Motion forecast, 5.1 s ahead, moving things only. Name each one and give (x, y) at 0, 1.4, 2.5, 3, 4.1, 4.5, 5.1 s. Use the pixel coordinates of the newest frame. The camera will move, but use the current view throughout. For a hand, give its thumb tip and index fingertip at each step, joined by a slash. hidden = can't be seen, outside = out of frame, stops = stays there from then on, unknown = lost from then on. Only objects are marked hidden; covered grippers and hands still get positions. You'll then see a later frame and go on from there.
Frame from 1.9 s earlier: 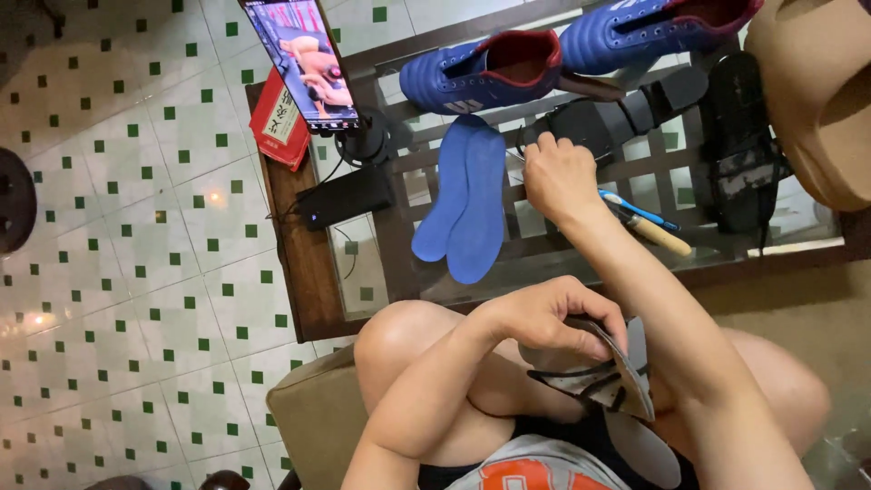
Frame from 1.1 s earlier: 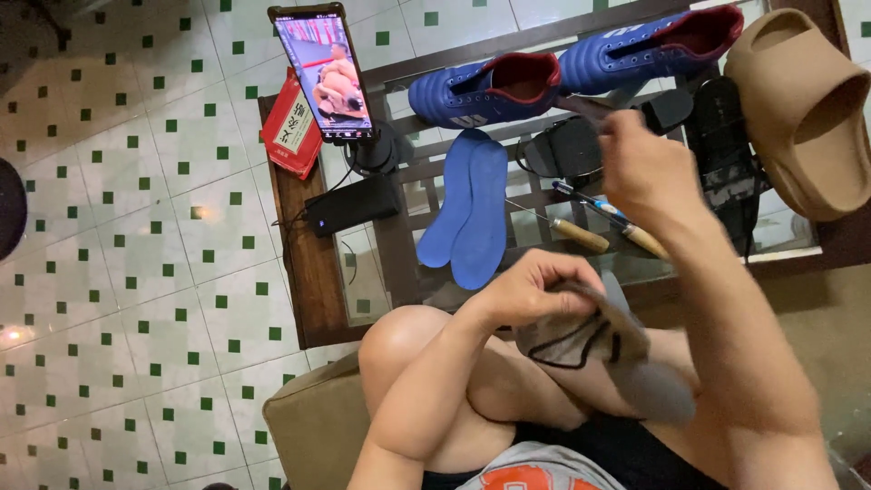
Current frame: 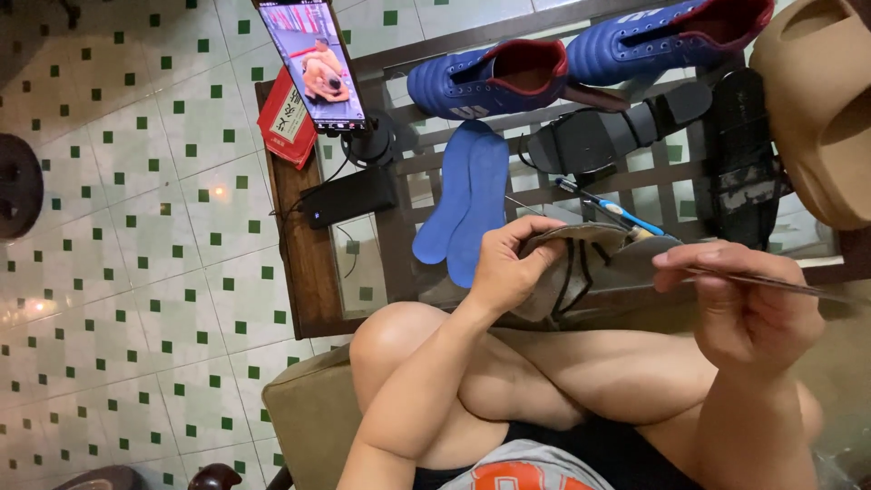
long flat metal blade: (755, 280) (739, 291) (732, 270) (659, 258) (647, 273) stops
right hand: (711, 278)/(713, 261) (689, 268)/(679, 263) (675, 255)/(668, 246) (620, 251)/(613, 251) (612, 256)/(600, 270) stops

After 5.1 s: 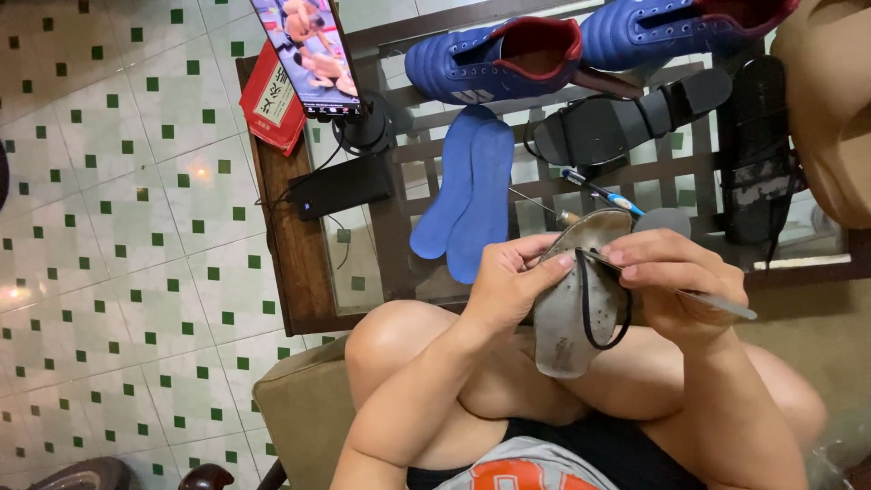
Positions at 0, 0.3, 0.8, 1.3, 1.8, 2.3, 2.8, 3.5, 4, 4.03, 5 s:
right hand: (638, 268)/(627, 280) (636, 270)/(628, 282) (638, 268)/(626, 280) (631, 274)/(626, 278) (630, 268)/(626, 278) (634, 263)/(626, 280) (641, 269)/(632, 280) (638, 262)/(634, 276) (643, 271)/(645, 277) (641, 271)/(644, 277) (638, 267)/(632, 280)

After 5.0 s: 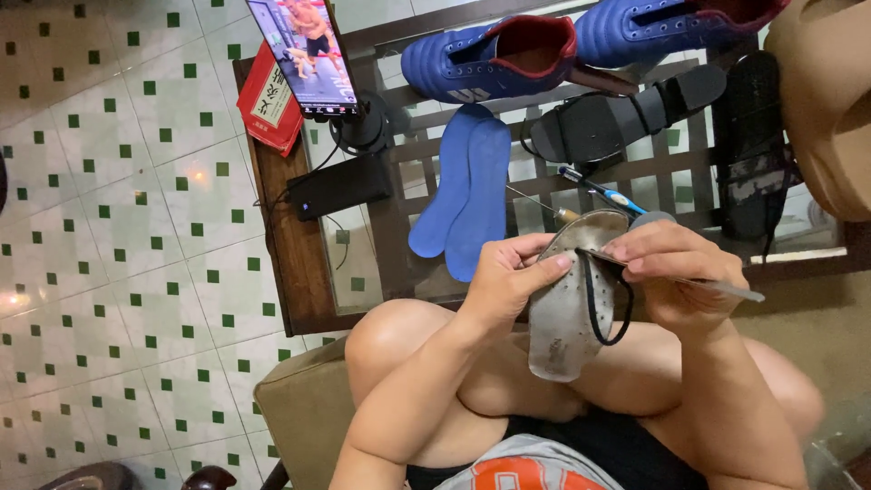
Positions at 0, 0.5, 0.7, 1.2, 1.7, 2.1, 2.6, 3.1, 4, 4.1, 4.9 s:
long flat metal blade: (674, 275) (683, 277) (673, 276) (684, 278) (691, 275) (678, 279) (690, 276) stops
right hand: (635, 262)/(629, 274) (638, 270)/(639, 276) (632, 263)/(629, 275) (637, 270)/(639, 276) (642, 269)/(643, 273) (632, 268)/(630, 274) (646, 268)/(650, 269) (650, 274)/(646, 280) (652, 270)/(645, 278) (650, 275)/(648, 281) (641, 275)/(647, 279)

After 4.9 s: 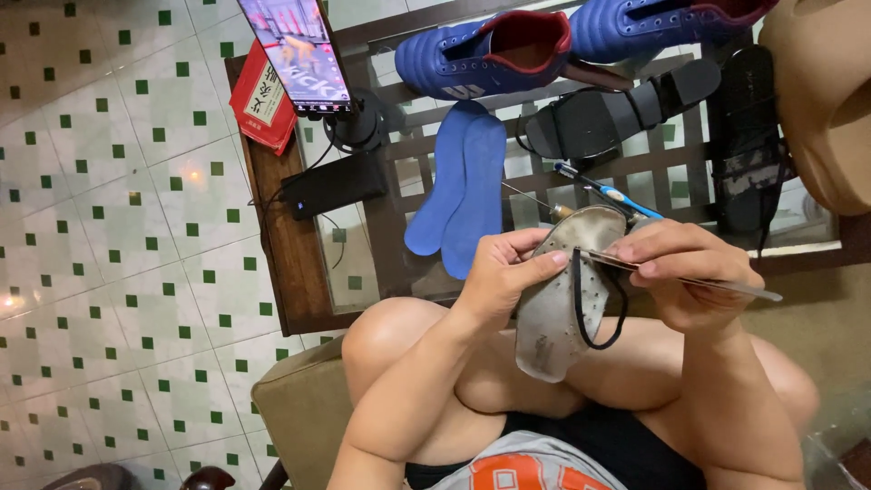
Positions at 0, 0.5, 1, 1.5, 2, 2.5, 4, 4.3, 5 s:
grey sandal with black straps: (562, 293) (566, 283) (570, 268) (570, 267) (566, 272) (566, 272) (561, 277) stops
long flat metal blade: (683, 276) (676, 271) (665, 271) (666, 268) (676, 270) (671, 275) (671, 275) (667, 274) (673, 268)
right hand: (637, 270)/(643, 274) (635, 261)/(630, 272) (620, 256)/(619, 261) (618, 255)/(619, 255) (628, 261)/(631, 260) (624, 259)/(623, 264) (619, 261)/(627, 267) (627, 256)/(625, 269) (627, 253)/(634, 261)

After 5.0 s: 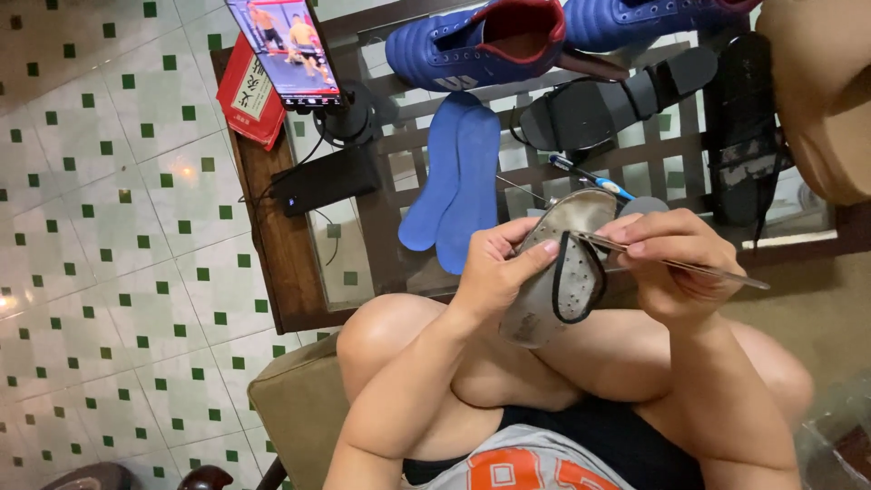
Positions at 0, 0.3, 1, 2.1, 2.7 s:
long flat metal blade: (670, 261) (670, 272) (666, 269) (660, 283) (684, 265)
left hand: (557, 245)/(565, 228) (556, 245)/(564, 228) (561, 248)/(567, 225) (557, 240)/(560, 223) (548, 234)/(550, 217)
right hand: (623, 247)/(630, 255) (617, 257)/(625, 259) (628, 247)/(618, 260) (612, 258)/(613, 278) (636, 234)/(639, 256)

